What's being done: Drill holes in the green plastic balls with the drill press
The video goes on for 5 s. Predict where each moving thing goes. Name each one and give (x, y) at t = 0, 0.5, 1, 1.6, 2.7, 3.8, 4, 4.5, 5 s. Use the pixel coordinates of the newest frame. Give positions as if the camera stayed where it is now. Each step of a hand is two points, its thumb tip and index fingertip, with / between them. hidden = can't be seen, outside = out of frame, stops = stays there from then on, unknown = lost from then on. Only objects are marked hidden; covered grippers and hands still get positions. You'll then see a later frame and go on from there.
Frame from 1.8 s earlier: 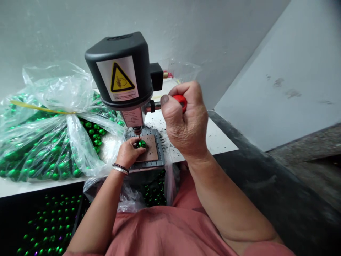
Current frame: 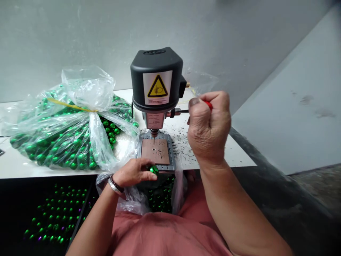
drill press lever with red knob: (206, 107) (205, 109) (205, 112) (204, 113) (206, 114) (197, 137) (194, 143) (209, 100) (207, 104)
shiny green plastic ball: hidden hidden hidden hidden (153, 148) (155, 147) (155, 147) (157, 166) hidden
left hand: (156, 174)/(155, 164) (109, 131)/(101, 128) (130, 139)/(124, 133) (129, 139)/(124, 133) (154, 151)/(153, 144) (156, 150)/(157, 143) (156, 151)/(157, 144) (158, 169)/(158, 162) (151, 154)/(149, 146)
right hand: (195, 101)/(194, 106) (193, 102)/(194, 107) (193, 106)/(195, 109) (192, 108)/(194, 110) (195, 108)/(195, 110) (188, 134)/(188, 133) (185, 137)/(186, 136) (199, 92)/(199, 105) (198, 96)/(198, 106)

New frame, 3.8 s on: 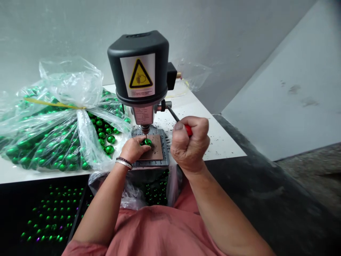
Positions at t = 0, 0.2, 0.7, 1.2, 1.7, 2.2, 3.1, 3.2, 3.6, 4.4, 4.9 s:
drill press lever with red knob: (187, 131) (184, 137) (198, 90) (196, 94) (196, 97) (197, 69) (194, 114) (191, 121) (187, 131) (197, 80) (196, 85)
shiny green plastic ball: (148, 143) (148, 143) (149, 163) hidden hidden hidden hidden hidden hidden hidden hidden
shiny green plastic ball: hidden hidden hidden (141, 147) (136, 146) (143, 142) (148, 143) (148, 143) (147, 143) (145, 162) hidden
left hand: (149, 146)/(149, 139) (149, 147)/(150, 139) (151, 166)/(151, 158) (144, 150)/(142, 142) (139, 147)/(136, 139) (145, 142)/(145, 139) (150, 147)/(149, 138) (150, 148)/(150, 138) (150, 147)/(149, 138) (144, 160)/(144, 152) (117, 142)/(116, 135)
right hand: (178, 128)/(178, 128) (175, 132)/(176, 131) (187, 80)/(187, 96) (185, 85)/(186, 98) (185, 89)/(186, 97) (179, 61)/(193, 75) (183, 106)/(186, 112) (182, 114)/(183, 119) (177, 126)/(178, 126) (185, 69)/(186, 85) (183, 76)/(185, 88)

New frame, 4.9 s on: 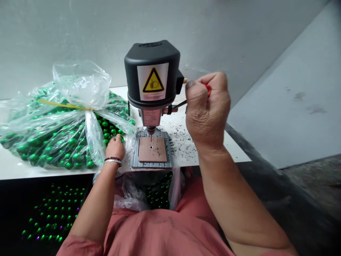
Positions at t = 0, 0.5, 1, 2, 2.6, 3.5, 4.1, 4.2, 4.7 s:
drill press lever with red knob: (206, 90) (207, 92) (207, 94) (203, 116) (193, 135) (206, 94) (205, 101) stops
shiny green plastic ball: (122, 141) (131, 143) (144, 143) (152, 145) (151, 145) (155, 176) hidden hidden hidden
shiny green plastic ball: (119, 152) (125, 154) hidden hidden hidden hidden (139, 149) (141, 148) (149, 145)
left hand: (121, 143)/(121, 135) (131, 142)/(131, 135) (148, 144)/(146, 140) (154, 149)/(153, 141) (154, 149)/(152, 141) (154, 163)/(152, 156) (139, 148)/(139, 143) (142, 147)/(142, 142) (152, 148)/(150, 139)
right hand: (193, 82)/(194, 93) (193, 83)/(196, 94) (194, 84)/(197, 94) (190, 111)/(194, 115) (183, 130)/(185, 129) (194, 87)/(195, 97) (192, 93)/(195, 101) (192, 93)/(194, 100) (193, 93)/(197, 101)

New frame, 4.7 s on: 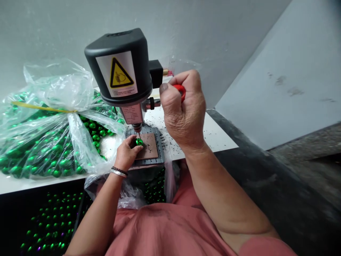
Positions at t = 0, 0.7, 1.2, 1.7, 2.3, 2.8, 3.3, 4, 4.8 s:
drill press lever with red knob: (179, 92) (179, 101) (176, 122) (174, 131) (179, 85) (178, 89) (178, 90) (178, 91) (178, 95)
shiny green plastic ball: (139, 143) (142, 142) (142, 142) (142, 142) (138, 158) (136, 166) hidden hidden hidden
left hand: (142, 146)/(139, 137) (145, 146)/(143, 136) (145, 146)/(144, 137) (144, 146)/(142, 137) (140, 165)/(134, 149) (139, 173)/(135, 160) (125, 155)/(124, 146) (113, 135)/(104, 129) unknown
right hand: (164, 85)/(170, 93) (164, 96)/(169, 101) (164, 119)/(167, 121) (165, 123)/(166, 123) (164, 77)/(167, 87) (163, 81)/(168, 90) unknown

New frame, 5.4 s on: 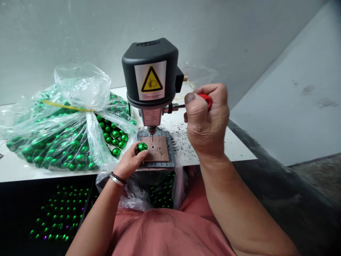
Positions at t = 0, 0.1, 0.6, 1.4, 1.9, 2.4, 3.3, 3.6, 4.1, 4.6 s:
drill press lever with red knob: (205, 101) (205, 101) (207, 101) (207, 75) (205, 104) (203, 113) (194, 134) (195, 135) (206, 94) (206, 99)
shiny green plastic ball: (142, 148) (144, 148) (148, 145) (153, 144) (153, 145) (153, 144) (153, 144) (153, 144) (152, 163) hidden
left hand: (148, 151)/(146, 146) (149, 150)/(147, 145) (150, 149)/(149, 140) (156, 149)/(156, 144) (156, 149)/(155, 144) (156, 149)/(156, 144) (156, 149)/(157, 146) (156, 149)/(156, 146) (153, 170)/(155, 158) (145, 154)/(143, 154)
right hand: (189, 95)/(191, 99) (189, 95)/(192, 99) (192, 92)/(194, 99) (191, 65)/(198, 83) (191, 97)/(194, 106) (190, 108)/(192, 114) (184, 131)/(185, 130) (186, 130)/(187, 130) (195, 85)/(193, 97) (192, 91)/(193, 99)

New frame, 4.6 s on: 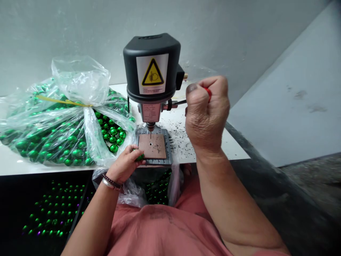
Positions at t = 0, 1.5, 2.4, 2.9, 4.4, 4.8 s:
drill press lever with red knob: (206, 95) (206, 99) (197, 122) (192, 131) (206, 94) (206, 95)
shiny green plastic ball: (140, 156) (149, 141) (151, 141) (151, 141) hidden hidden
left hand: (143, 150)/(141, 150) (152, 145)/(150, 138) (153, 146)/(153, 137) (153, 146)/(153, 138) (126, 144)/(123, 137) (128, 138)/(123, 131)
right hand: (192, 86)/(193, 95) (192, 91)/(194, 97) (188, 118)/(190, 122) (183, 129)/(183, 128) (194, 85)/(192, 95) (193, 86)/(192, 95)

